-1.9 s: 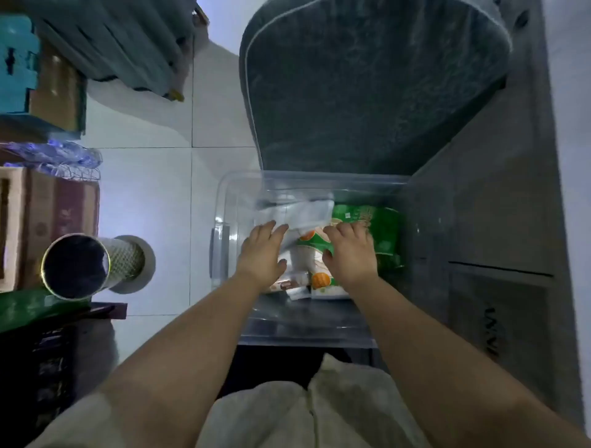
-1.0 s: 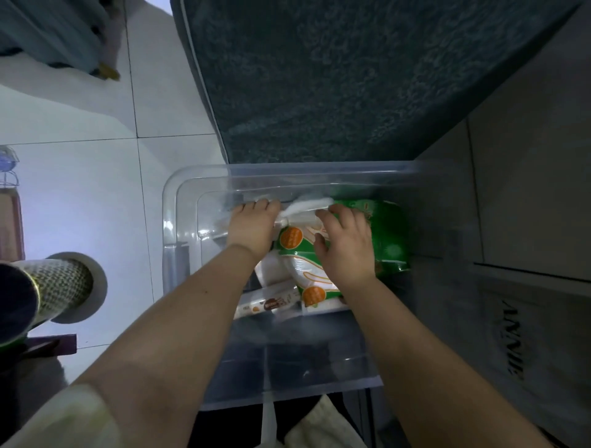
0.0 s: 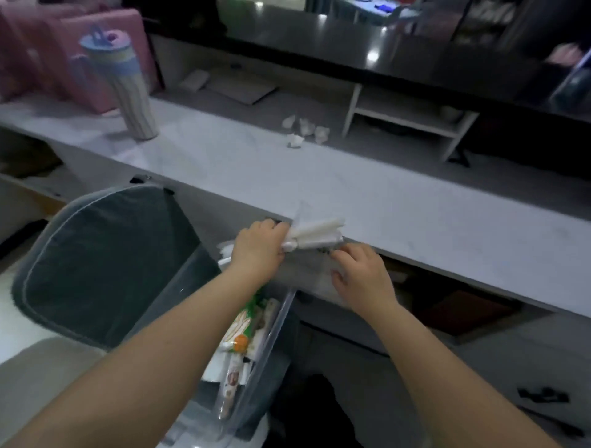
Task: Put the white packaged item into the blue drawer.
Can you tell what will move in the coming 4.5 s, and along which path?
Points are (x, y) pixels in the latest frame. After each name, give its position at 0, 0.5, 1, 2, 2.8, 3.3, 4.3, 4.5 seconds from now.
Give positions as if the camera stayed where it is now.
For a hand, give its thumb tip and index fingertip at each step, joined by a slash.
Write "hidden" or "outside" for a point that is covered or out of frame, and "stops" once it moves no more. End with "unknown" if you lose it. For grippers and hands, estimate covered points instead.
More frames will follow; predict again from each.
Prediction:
white folded plastic bag bundle: (284, 240) (536, 242) outside outside outside outside outside outside
left hand: (280, 250)/(281, 231) (524, 245)/(541, 229) outside outside outside outside outside outside
right hand: (342, 274)/(338, 263) (589, 314)/(587, 295) outside outside outside outside outside outside

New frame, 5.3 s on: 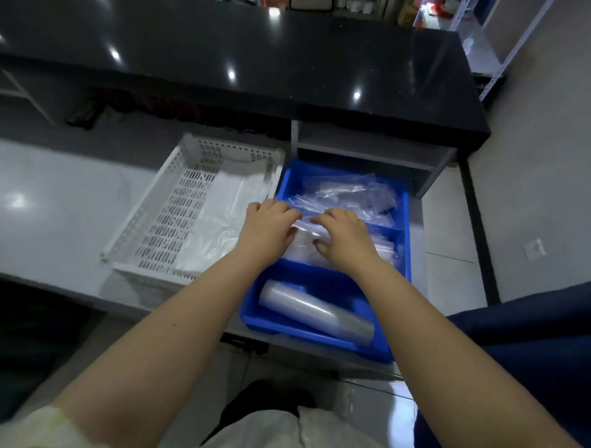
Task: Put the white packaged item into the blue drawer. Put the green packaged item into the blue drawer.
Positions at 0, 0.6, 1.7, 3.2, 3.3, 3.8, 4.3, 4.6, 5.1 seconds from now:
clear plastic bag bundle: (323, 245) (295, 230) stops
left hand: (291, 228)/(296, 216) (27, 291)/(24, 263) outside outside outside outside outside outside outside
right hand: (314, 240)/(312, 218) (76, 269)/(56, 258) outside outside outside outside outside outside outside

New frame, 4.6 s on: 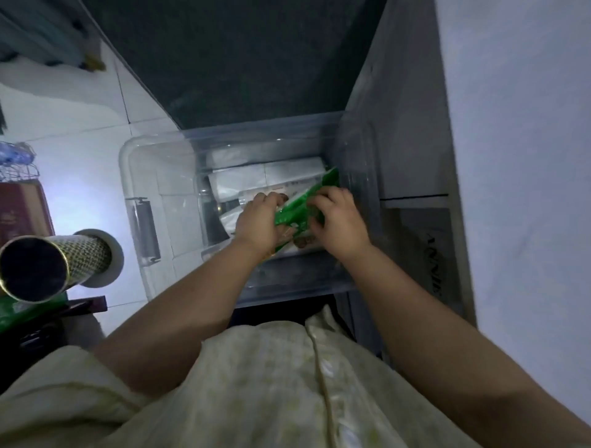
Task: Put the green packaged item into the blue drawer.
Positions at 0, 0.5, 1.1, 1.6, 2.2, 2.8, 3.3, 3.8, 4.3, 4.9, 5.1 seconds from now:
green disposable glove packs: (294, 212) (294, 191) outside outside outside outside outside outside outside outside outside
left hand: (286, 227)/(281, 203) (262, 203)/(276, 172) outside unknown
right hand: (317, 220)/(312, 206) (320, 254)/(324, 240) outside outside outside outside outside outside outside outside outside

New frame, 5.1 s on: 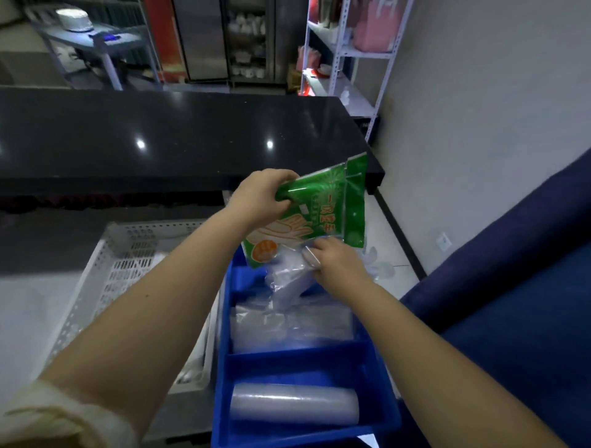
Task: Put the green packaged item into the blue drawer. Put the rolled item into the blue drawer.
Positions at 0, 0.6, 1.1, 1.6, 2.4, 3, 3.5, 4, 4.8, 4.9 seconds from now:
green disposable glove packs: (305, 211) (294, 249) (286, 251) (278, 232) stops
loose clear plastic gloves: (309, 268) (333, 269) (329, 261) (293, 268) (291, 274) (279, 262) stops
left hand: (289, 201)/(298, 178) (287, 249)/(302, 230) (273, 246)/(286, 225) (274, 261)/(275, 249) (272, 271)/(270, 273) (223, 270)/(226, 257) outside unknown
right hand: (321, 272)/(310, 256) (347, 273)/(342, 263) (342, 260)/(337, 250) (284, 271)/(273, 259) (293, 271)/(291, 276) (252, 265)/(239, 254) outside unknown

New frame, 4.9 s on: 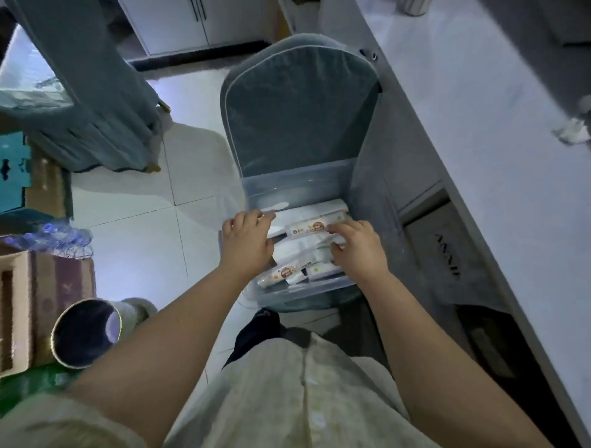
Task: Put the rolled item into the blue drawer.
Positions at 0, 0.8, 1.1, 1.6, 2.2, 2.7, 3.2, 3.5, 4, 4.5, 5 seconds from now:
labelled plastic bag roll: (284, 272) (292, 263) (293, 264) (300, 228) (445, 272) outside hidden hidden hidden hidden hidden
labelled plastic bag roll: (316, 225) (316, 225) (316, 227) (355, 202) (564, 361) hidden hidden hidden hidden hidden hidden
left hand: (267, 239)/(270, 216) (295, 268)/(291, 250) (293, 273)/(292, 252) (300, 241)/(313, 215) (425, 283)/(476, 272) outside unknown
right hand: (336, 245)/(330, 229) (321, 244)/(314, 220) (322, 234)/(317, 217) (364, 213)/(357, 191) (537, 365)/(575, 342) unknown

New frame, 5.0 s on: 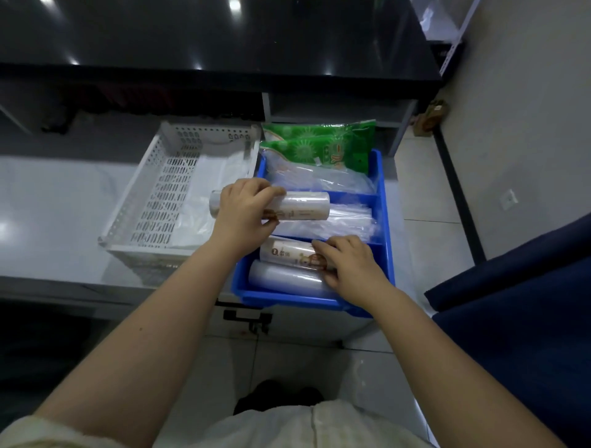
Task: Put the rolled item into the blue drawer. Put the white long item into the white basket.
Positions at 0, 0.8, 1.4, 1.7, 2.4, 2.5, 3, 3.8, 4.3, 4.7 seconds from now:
labelled plastic bag roll: (271, 205) (233, 215) (230, 217) (242, 214) (307, 273) (307, 284) (275, 285) hidden hidden hidden
labelled plastic bag roll: (312, 256) (319, 266) (319, 266) (319, 266) (319, 266) (319, 266) hidden hidden hidden hidden
plain translucent plastic roll: (295, 280) (294, 277) (302, 269) (319, 260) (344, 209) (337, 217) (303, 263) hidden hidden hidden
left hand: (274, 221)/(278, 191) (234, 229)/(237, 201) (233, 230)/(234, 202) (246, 230)/(247, 200) (313, 283)/(321, 249) (303, 274)/(309, 242) (212, 236)/(211, 211) outside outside outside
right hand: (321, 270)/(315, 239) (261, 287)/(249, 264) (283, 285)/(265, 256) (315, 284)/(311, 231) (351, 232)/(348, 188) (342, 238)/(339, 196) (296, 272)/(276, 245) outside outside outside

